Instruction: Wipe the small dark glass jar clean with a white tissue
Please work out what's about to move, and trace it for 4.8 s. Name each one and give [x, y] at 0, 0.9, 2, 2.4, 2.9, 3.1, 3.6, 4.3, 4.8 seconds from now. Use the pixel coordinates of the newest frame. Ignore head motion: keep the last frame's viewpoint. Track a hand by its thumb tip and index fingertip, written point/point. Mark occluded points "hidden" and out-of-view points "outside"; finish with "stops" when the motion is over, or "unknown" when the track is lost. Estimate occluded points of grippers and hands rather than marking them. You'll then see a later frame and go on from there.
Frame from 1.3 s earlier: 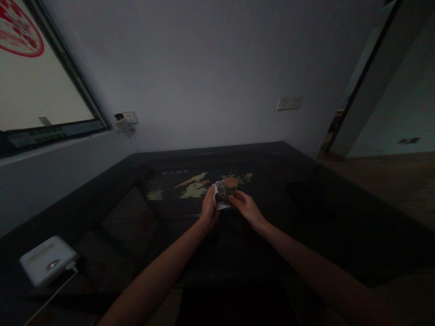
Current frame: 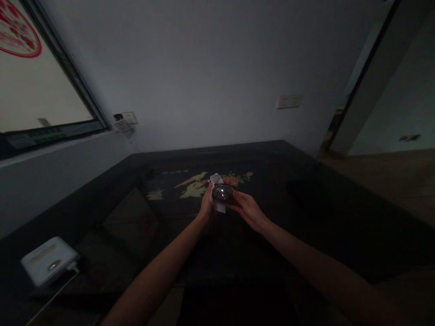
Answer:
right hand: [233, 192]/[226, 193] [229, 196]/[226, 193] [230, 195]/[225, 192] [230, 196]/[227, 192] [231, 195]/[227, 190] [230, 196]/[227, 188] [228, 201]/[226, 189] [229, 198]/[226, 190] [229, 197]/[228, 191]

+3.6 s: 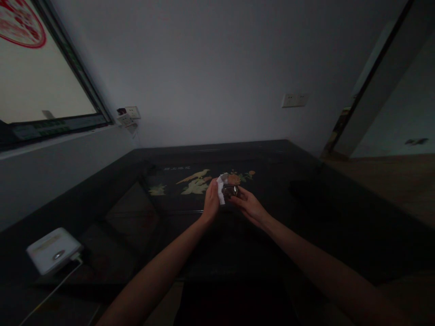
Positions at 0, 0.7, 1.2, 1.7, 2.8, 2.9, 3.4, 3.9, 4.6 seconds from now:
white tissue: [221, 188] [225, 192] [226, 193] [229, 195] [229, 195] [227, 194] [221, 186] [227, 195] [221, 189]
left hand: [217, 179]/[225, 179] [222, 184]/[229, 181] [222, 184]/[229, 182] [225, 186]/[232, 184] [225, 187]/[232, 184] [223, 184]/[228, 182] [217, 181]/[226, 183] [224, 187]/[232, 185] [218, 182]/[225, 184]

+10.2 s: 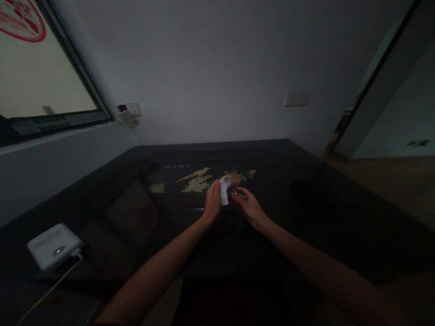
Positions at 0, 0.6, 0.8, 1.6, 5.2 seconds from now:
small dark glass jar: [233, 193] [230, 196] [230, 197] [236, 195] [254, 192]
white tissue: [224, 190] [223, 185] [223, 185] [229, 193] [247, 192]
left hand: [221, 181]/[227, 186] [221, 181]/[228, 185] [221, 181]/[228, 185] [228, 183]/[234, 183] [237, 204]/[243, 183]
right hand: [231, 194]/[234, 190] [230, 197]/[233, 191] [230, 196]/[233, 190] [238, 188]/[232, 188] [252, 181]/[243, 180]

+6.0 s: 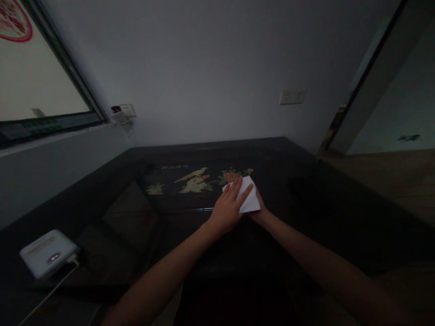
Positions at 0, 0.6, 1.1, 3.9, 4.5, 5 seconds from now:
small dark glass jar: [250, 187] [248, 186] hidden [240, 184] [247, 188] [240, 200]
white tissue: [248, 196] [246, 198] [249, 197] [250, 201] [244, 195] [238, 192]
left hand: [242, 207]/[252, 186] [241, 209]/[249, 190] [246, 209]/[251, 187] [245, 211]/[257, 193] [238, 205]/[246, 187] [233, 200]/[237, 183]
right hand: [247, 183]/[240, 179] [252, 177]/[242, 178] [246, 181]/[240, 183] [249, 179]/[241, 187] [249, 179]/[241, 181] [240, 184]/[233, 188]

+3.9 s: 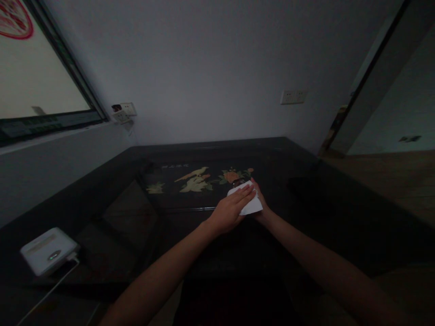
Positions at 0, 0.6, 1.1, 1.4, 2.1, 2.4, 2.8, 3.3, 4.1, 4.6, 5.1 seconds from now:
small dark glass jar: [241, 184] [247, 188] [240, 199] [240, 201] [246, 188] [245, 194] [248, 187] [245, 199] [246, 193] [247, 189] [252, 179]
white tissue: [250, 201] [245, 195] [239, 191] [239, 191] [244, 197] [243, 193] [243, 194] [242, 192] [245, 193] [240, 191] [235, 191]
left hand: [245, 211]/[257, 193] [238, 204]/[246, 187] [234, 199]/[237, 182] [234, 199]/[236, 180] [240, 206]/[246, 191] [238, 205]/[245, 184] [238, 204]/[246, 190] [239, 202]/[242, 182] [244, 204]/[248, 183] [234, 200]/[243, 183] [235, 196]/[242, 186]
right hand: [249, 179]/[242, 186] [250, 179]/[241, 181] [240, 184]/[234, 187] [239, 184]/[234, 188] [251, 179]/[243, 183] [248, 180]/[240, 182] [255, 178]/[246, 181] [247, 181]/[239, 182] [247, 180]/[239, 183] [253, 174]/[242, 178] [262, 168]/[257, 165]

